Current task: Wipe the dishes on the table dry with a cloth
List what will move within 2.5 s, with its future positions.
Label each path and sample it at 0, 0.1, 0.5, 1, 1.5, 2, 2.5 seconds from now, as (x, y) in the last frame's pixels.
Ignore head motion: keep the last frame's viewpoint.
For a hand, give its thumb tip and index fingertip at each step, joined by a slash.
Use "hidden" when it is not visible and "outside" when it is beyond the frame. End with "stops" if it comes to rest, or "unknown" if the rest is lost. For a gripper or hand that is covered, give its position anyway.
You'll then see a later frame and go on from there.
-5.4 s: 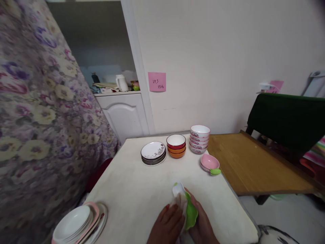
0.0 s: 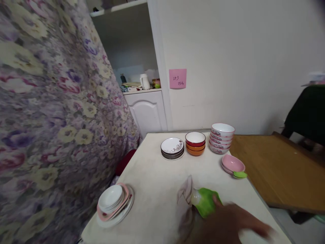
pale dish cloth: hidden (191, 180) (186, 192) (207, 195) (200, 193) (203, 206) (207, 196)
green and white cabbage-shaped dish: hidden hidden (205, 202) (199, 195) (212, 195) (210, 194) (214, 187)

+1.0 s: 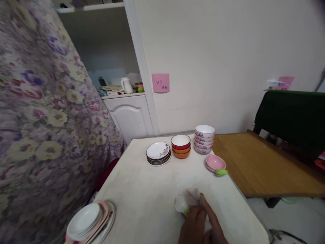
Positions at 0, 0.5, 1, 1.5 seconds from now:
pale dish cloth: (194, 201) (186, 200) (190, 213) (193, 202)
green and white cabbage-shaped dish: (185, 203) (197, 201) (195, 200) (199, 191)
left hand: (201, 234)/(205, 211) (187, 217)/(192, 215) (194, 236)/(195, 225) (194, 228)/(202, 211)
right hand: (203, 218)/(200, 202) (202, 202)/(193, 199) (202, 202)/(195, 200) (204, 195)/(190, 193)

